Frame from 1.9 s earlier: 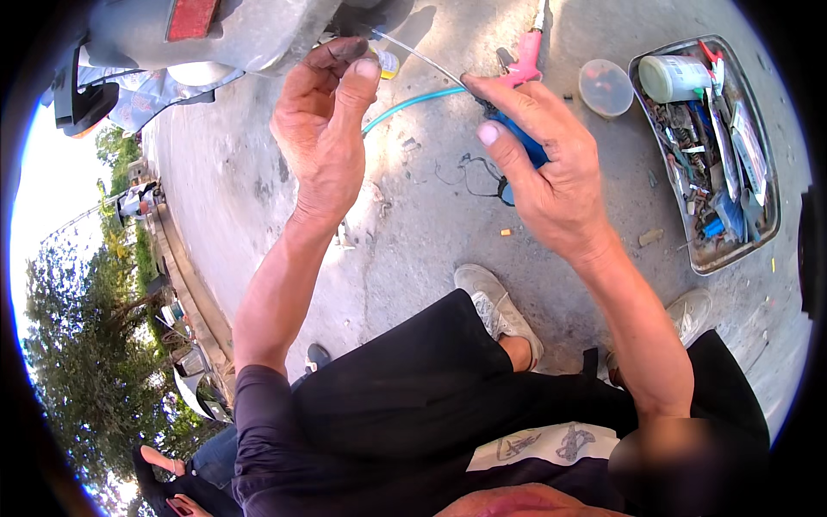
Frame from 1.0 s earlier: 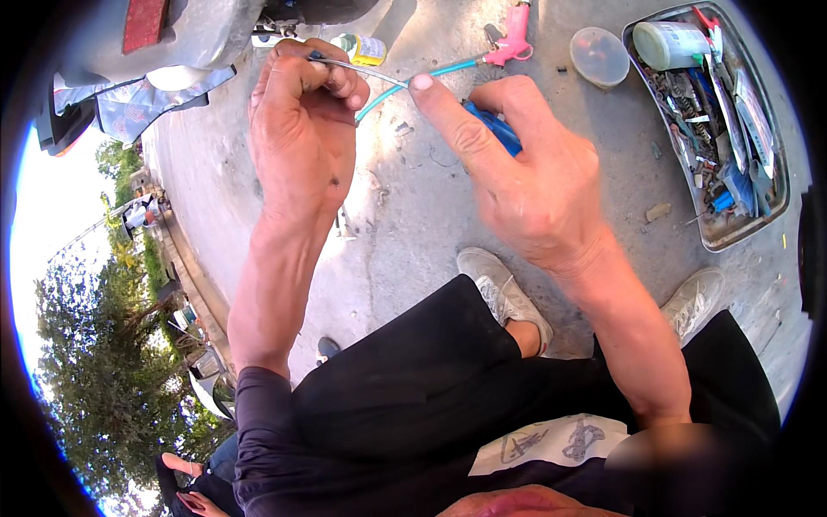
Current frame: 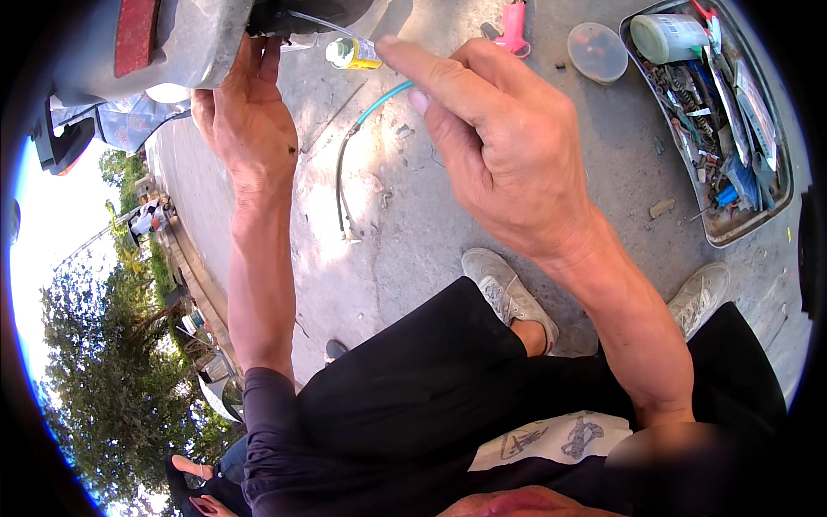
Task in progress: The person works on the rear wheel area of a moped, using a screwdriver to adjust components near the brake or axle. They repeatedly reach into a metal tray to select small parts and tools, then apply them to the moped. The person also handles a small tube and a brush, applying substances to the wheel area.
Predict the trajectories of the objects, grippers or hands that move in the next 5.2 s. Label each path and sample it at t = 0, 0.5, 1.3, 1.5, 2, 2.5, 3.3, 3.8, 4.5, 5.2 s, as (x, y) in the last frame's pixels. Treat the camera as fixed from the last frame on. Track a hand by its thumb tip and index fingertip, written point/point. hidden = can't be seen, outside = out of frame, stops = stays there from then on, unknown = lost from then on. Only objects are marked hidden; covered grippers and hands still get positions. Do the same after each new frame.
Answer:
thin blue-handled screwdriver-like needle tool: (375, 49) (364, 46) (366, 44) (352, 50) (362, 48) (356, 63) (353, 56) (622, 50) (705, 104) (705, 104)
left hand: (220, 46)/(224, 19) (216, 36)/outside (233, 48)/(229, 25) (226, 46)/(229, 26) (231, 48)/(226, 22) (241, 26)/(222, 12) (238, 27)/(212, 17) (472, 105)/(458, 99) (489, 42)/(544, 75) (402, 183)/(407, 178)
right hand: (435, 103)/(396, 55) (432, 104)/(386, 54) (433, 109)/(387, 56) (428, 103)/(378, 53) (422, 101)/(384, 53) (414, 128)/(376, 71) (404, 136)/(384, 74) (620, 65)/(623, 48) (615, 90)/(621, 65) (383, 178)/(374, 183)

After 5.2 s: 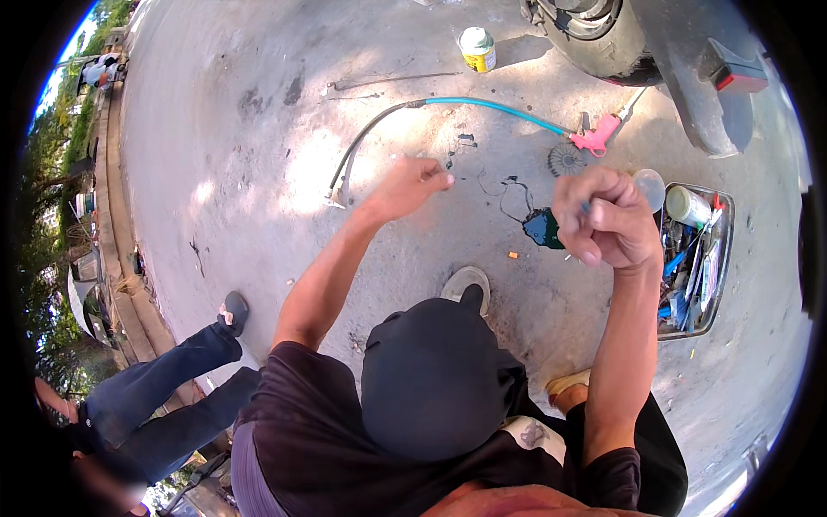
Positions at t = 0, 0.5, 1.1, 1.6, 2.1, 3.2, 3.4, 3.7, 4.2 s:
awl with thick blue handle: (664, 313) (664, 313) (664, 313) (694, 276) (666, 157) (636, 197) (648, 186) hidden hidden
left hand: (449, 181)/(446, 177) (512, 166)/(517, 143) (608, 226)/(623, 216) (520, 57)/(506, 40) outside (617, 9)/outside (617, 4)/outside (578, 45)/(582, 9) (634, 37)/(580, 5)
right hand: (603, 217)/(579, 209) (569, 224)/(569, 215) (667, 328)/(666, 308) (676, 300)/(686, 291) (661, 155)/(663, 120) (625, 158)/(651, 134) (636, 164)/(633, 136) (642, 79)/(631, 78) (627, 83)/(603, 73)

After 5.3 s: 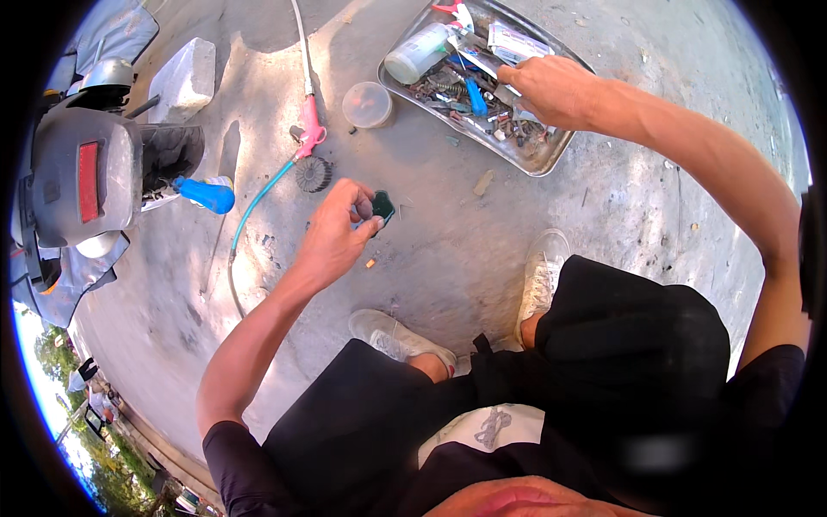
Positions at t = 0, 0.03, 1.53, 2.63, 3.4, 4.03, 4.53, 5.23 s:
thin blue-handled screwdriver-like needle tool: (470, 85) (470, 85) (549, 127) (572, 113) (579, 121) (573, 121) (572, 120) (567, 117)
clear plastic packet of tire repair strips: (517, 47) (517, 47) (517, 47) (534, 112) (534, 115) (525, 126) stops
left hand: (381, 215)/(367, 212) (387, 215)/(372, 212) (420, 89)/(463, 103) (485, 111)/(479, 101) (504, 124)/(512, 108) (499, 139)/(498, 118) (492, 129)/(483, 113) (491, 138)/(480, 117)
right hand: (522, 95)/(511, 78) (515, 106)/(509, 88) (525, 138)/(520, 146) (546, 128)/(545, 121) (542, 138)/(538, 112) (536, 138)/(533, 105) (542, 131)/(533, 116) (535, 128)/(533, 118)

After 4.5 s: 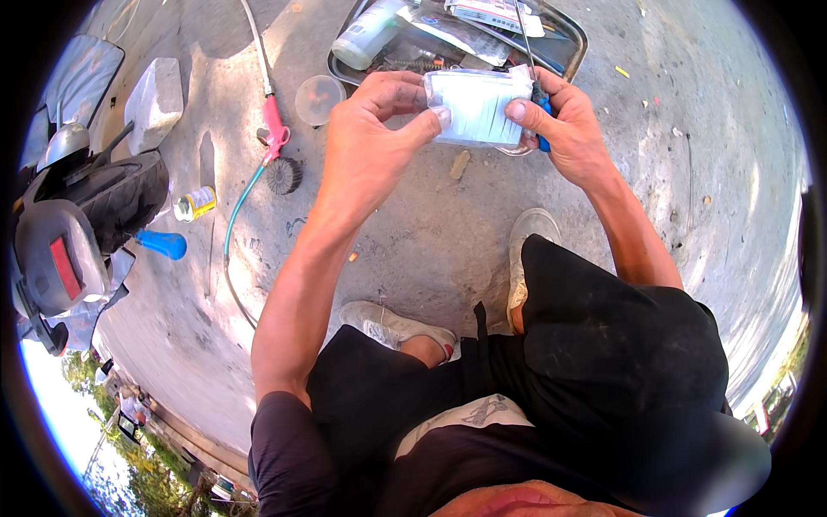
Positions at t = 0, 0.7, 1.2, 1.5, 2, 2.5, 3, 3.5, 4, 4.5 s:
thin blue-handled screwdriver-like needle tool: (538, 96) (534, 91) (515, 93) (517, 86) (524, 77) (487, 77) (471, 83) (474, 84) (475, 81) (468, 71)
clear plastic packet of tire repair strips: (477, 107) (475, 107) (457, 112) (475, 96) (479, 91) (471, 98) (467, 108) stops
left hand: (442, 115)/(433, 96) (446, 124)/(437, 97) (428, 118)/(426, 115) (440, 105)/(439, 102) (444, 102)/(442, 100) (451, 103)/(448, 92) (451, 110)/(446, 105) (450, 106)/(450, 100) (455, 110)/(453, 103) (441, 113)/(446, 101)
right hand: (506, 109)/(499, 90) (501, 104)/(501, 91) (493, 102)/(490, 77) (495, 99)/(493, 76) (504, 92)/(506, 79) (475, 99)/(476, 52) (465, 105)/(470, 86) (464, 104)/(465, 90) (463, 100)/(470, 82) (458, 85)/(463, 73)

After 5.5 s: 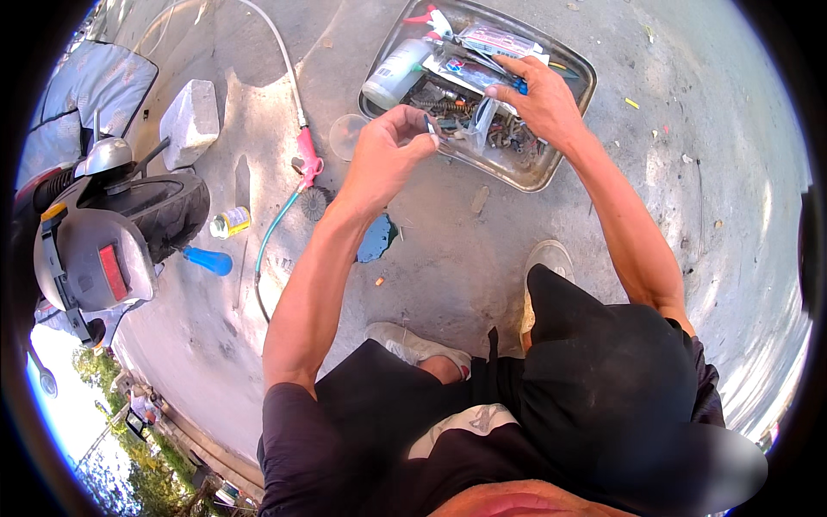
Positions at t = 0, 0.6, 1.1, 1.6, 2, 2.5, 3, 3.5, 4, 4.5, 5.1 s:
thin blue-handled screwdriver-like needle tool: (512, 80) (434, 167) (408, 189) (418, 196) (427, 194) (429, 197) (430, 195) (459, 178) (435, 201) (426, 224) (425, 238)
clear plastic packet of tire repair strips: (483, 120) (442, 116) stops
dark blue rubber tire plug strip: (432, 129) (392, 226) (374, 240) (381, 244) (382, 227) (386, 223) (391, 221) (418, 203) (402, 230) (363, 207) (361, 206)
left hand: (438, 142)/(440, 132) (392, 231)/(388, 200) (375, 222)/(376, 211) (374, 229)/(380, 220) (362, 224)/(372, 217) (376, 239)/(373, 221) (373, 225)/(379, 219) (336, 221)/(331, 191) (403, 238)/(401, 223) (363, 218)/(362, 210) (360, 216)/(361, 206)
right hand: (495, 86)/(503, 63) (409, 198)/(410, 194) (380, 210)/(388, 208) (391, 216)/(395, 213) (399, 213)/(399, 210) (396, 218)/(401, 214) (401, 217)/(402, 212) (435, 185)/(434, 183) (411, 214)/(416, 217) (420, 222)/(410, 232) (421, 237)/(409, 245)

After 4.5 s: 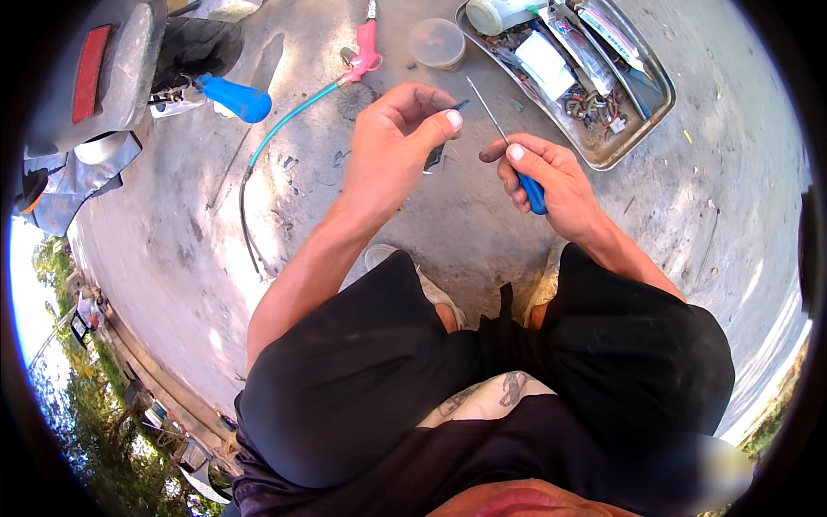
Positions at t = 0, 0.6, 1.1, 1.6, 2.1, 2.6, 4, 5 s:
thin blue-handled screwdriver-like needle tool: (513, 154) (508, 168) (507, 169) (505, 170) (499, 170) (493, 156) (509, 146) (527, 138)
dark blue rubber tire plug strip: (457, 107) (454, 105) (456, 104) (454, 104) (454, 103) (451, 104) (473, 106) (509, 140)
left hand: (455, 118)/(451, 111) (451, 115)/(451, 106) (451, 112)/(450, 106) (451, 110)/(449, 109) (450, 108)/(452, 100) (449, 108)/(450, 101) (470, 109)/(471, 100) (518, 153)/(489, 92)
right hand: (511, 148)/(487, 158) (507, 165)/(483, 170) (507, 164)/(482, 170) (503, 166)/(477, 169) (497, 171)/(472, 172) (495, 168)/(475, 155) (517, 167)/(506, 139) (536, 143)/(543, 134)

